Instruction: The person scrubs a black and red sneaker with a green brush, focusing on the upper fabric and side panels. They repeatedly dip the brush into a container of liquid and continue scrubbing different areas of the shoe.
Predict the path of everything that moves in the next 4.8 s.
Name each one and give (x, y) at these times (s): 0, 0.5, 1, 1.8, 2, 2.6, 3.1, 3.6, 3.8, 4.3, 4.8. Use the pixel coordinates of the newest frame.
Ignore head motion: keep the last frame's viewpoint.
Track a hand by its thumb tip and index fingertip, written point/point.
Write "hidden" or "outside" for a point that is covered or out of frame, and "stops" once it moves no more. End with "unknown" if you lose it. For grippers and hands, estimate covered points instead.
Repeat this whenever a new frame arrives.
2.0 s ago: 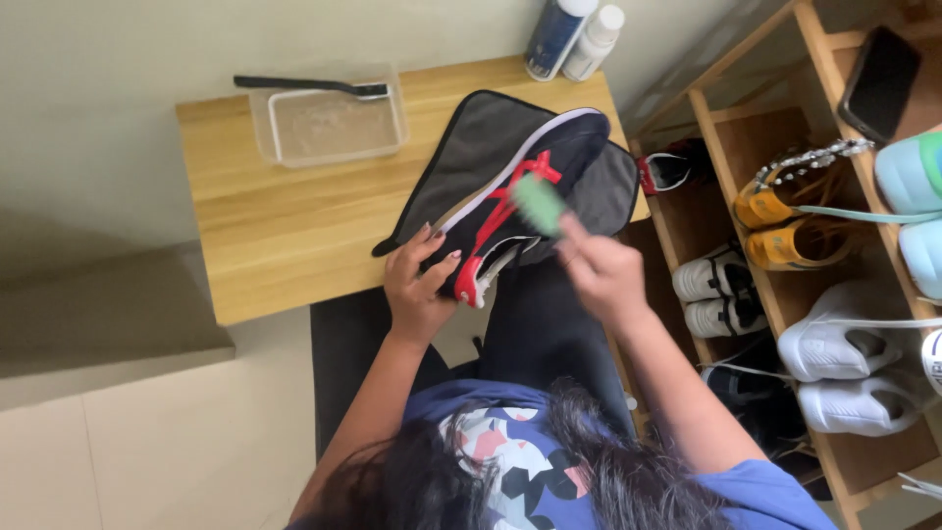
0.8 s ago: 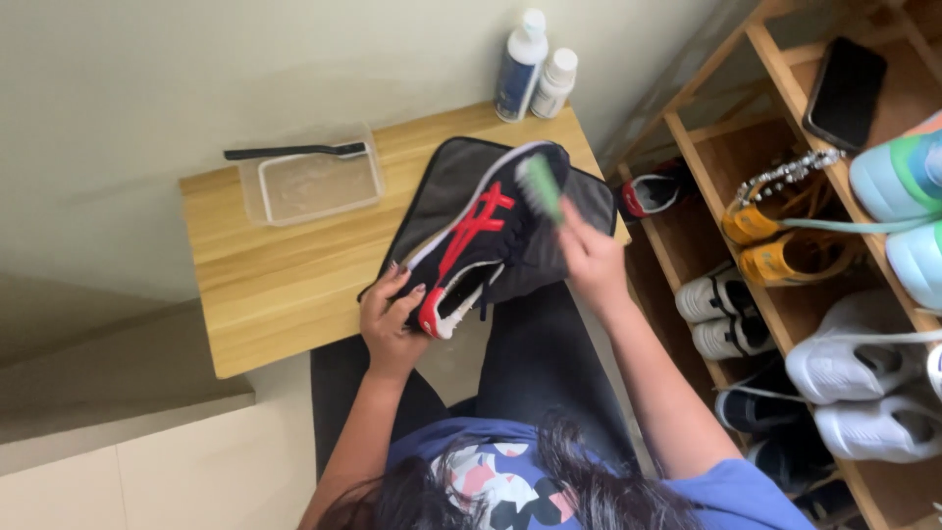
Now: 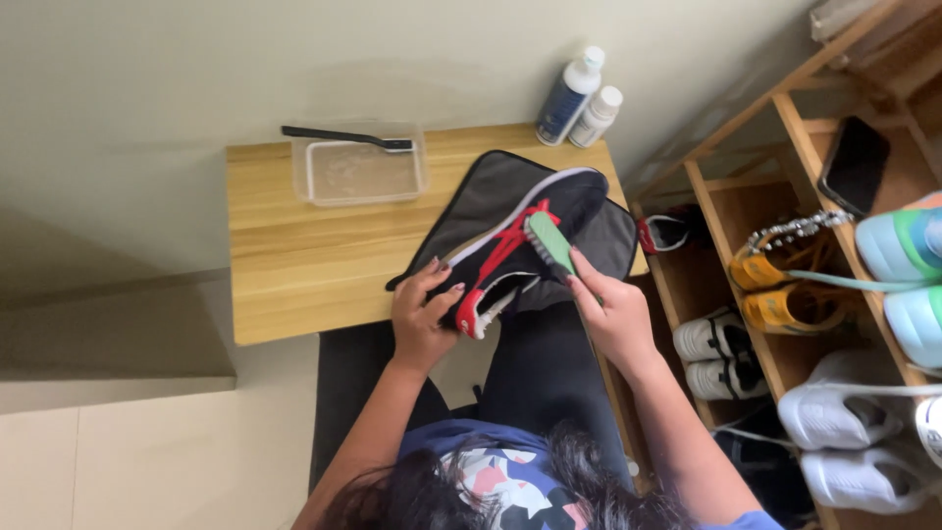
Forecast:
green scrub brush: (551, 243) (509, 262) (495, 275) (488, 285) (510, 262) (512, 268) (529, 258) (504, 275) (526, 249) (544, 242) (533, 262)
right hand: (572, 283)/(570, 252) (540, 297)/(532, 270) (528, 310)/(519, 281) (518, 318)/(508, 292) (534, 300)/(527, 272) (540, 307)/(535, 281) (552, 300)/(550, 272) (532, 312)/(527, 283) (551, 293)/(548, 263) (568, 282)/(565, 252) (562, 300)/(556, 274)

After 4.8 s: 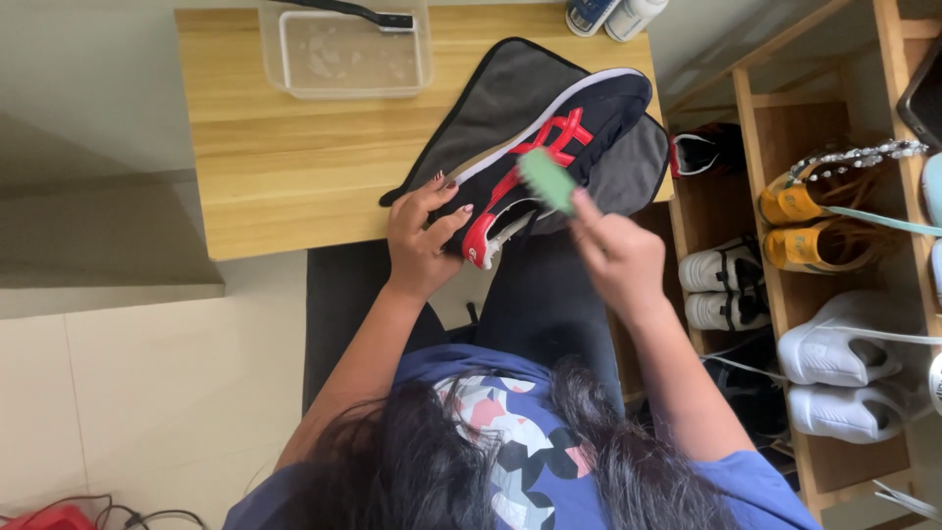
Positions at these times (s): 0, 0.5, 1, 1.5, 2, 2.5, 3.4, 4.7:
black and red sneaker: (539, 159) (536, 157) (533, 152) (530, 153) (530, 151) (526, 148) (526, 137) (507, 146)
green scrub brush: (549, 181) (567, 174) (588, 135) (648, 97) (655, 100) (648, 101) (651, 113) (611, 134)
left hand: (471, 213)/(472, 215) (470, 209)/(470, 211) (465, 210)/(465, 211) (465, 210)/(466, 209) (466, 210)/(464, 204) (466, 209)/(459, 201) (471, 210)/(445, 189) (440, 171)/(416, 166)
right hand: (576, 227)/(574, 197) (585, 221)/(591, 191) (597, 184)/(608, 154) (645, 145)/(662, 116) (650, 138)/(663, 114) (646, 138)/(657, 116) (649, 152)/(663, 126) (620, 179)/(622, 181)

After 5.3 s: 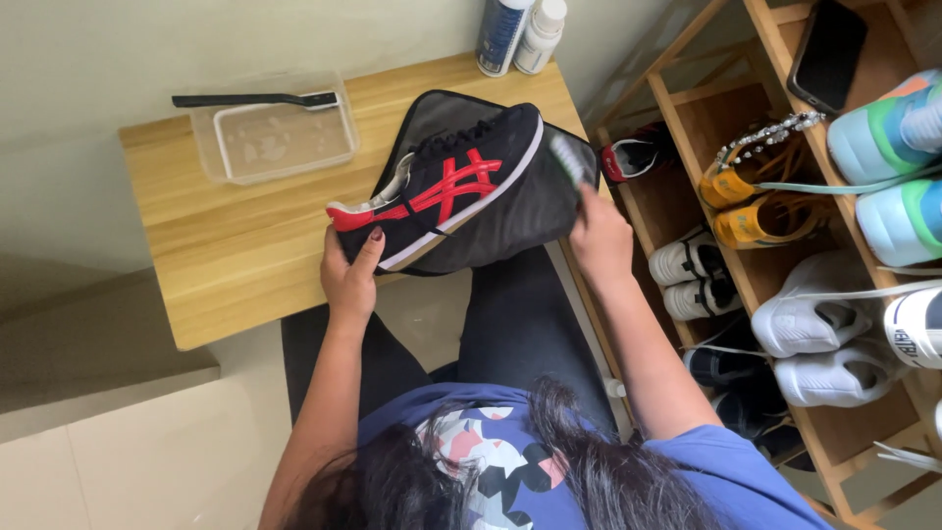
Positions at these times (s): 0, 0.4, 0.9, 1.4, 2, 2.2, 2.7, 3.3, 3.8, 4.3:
green scrub brush: (570, 162) (576, 155) (558, 181) (544, 141) (537, 139) (505, 170) (515, 157) (503, 185) (535, 177) (511, 200)
right hand: (584, 207)/(578, 189) (589, 199)/(583, 178) (575, 218)/(564, 205) (569, 188)/(560, 176) (562, 179)/(562, 160) (540, 206)/(535, 188) (539, 200)/(536, 184) (531, 221)/(528, 204) (559, 213)/(557, 195) (545, 231)/(537, 214)

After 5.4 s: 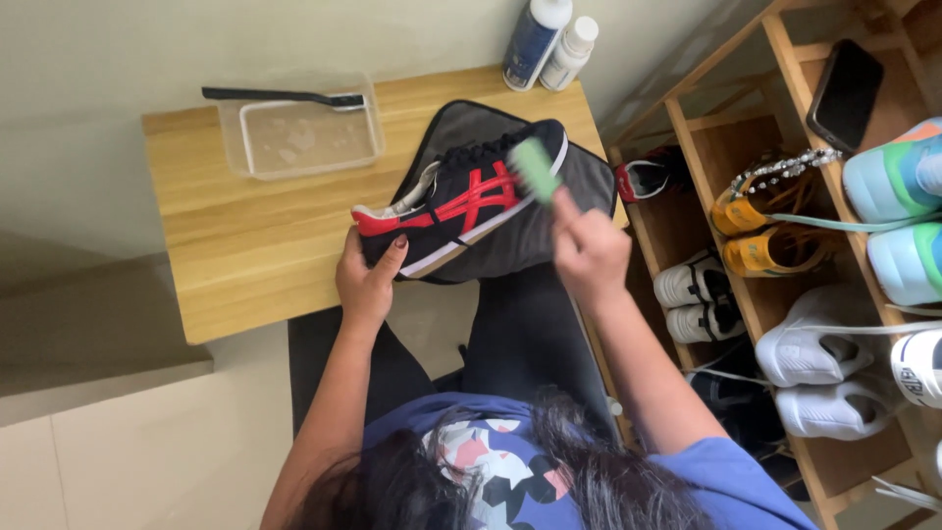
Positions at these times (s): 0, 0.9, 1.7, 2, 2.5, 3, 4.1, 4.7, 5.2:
green scrub brush: (536, 172) (558, 166) (539, 174) (522, 187) (551, 163) (544, 170) (538, 170) (494, 207) (556, 167)
right hand: (562, 217)/(554, 196) (575, 215)/(576, 194) (568, 211)/(568, 209) (555, 231)/(548, 210) (573, 213)/(572, 191) (571, 214)/(573, 206) (557, 215)/(561, 213) (527, 250)/(522, 234) (570, 208)/(573, 186)

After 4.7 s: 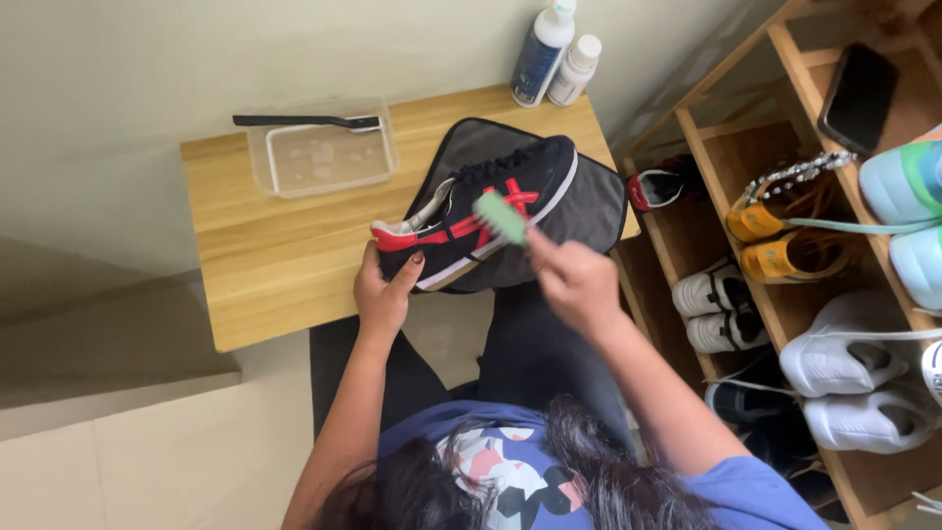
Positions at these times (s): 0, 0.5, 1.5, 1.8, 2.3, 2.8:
green scrub brush: (503, 219) (563, 179) (577, 172) (566, 183) (572, 167) (583, 161)
right hand: (537, 260)/(531, 245) (578, 219)/(581, 197) (588, 219)/(594, 196) (583, 222)/(587, 202) (590, 203)/(593, 184) (603, 198)/(603, 178)

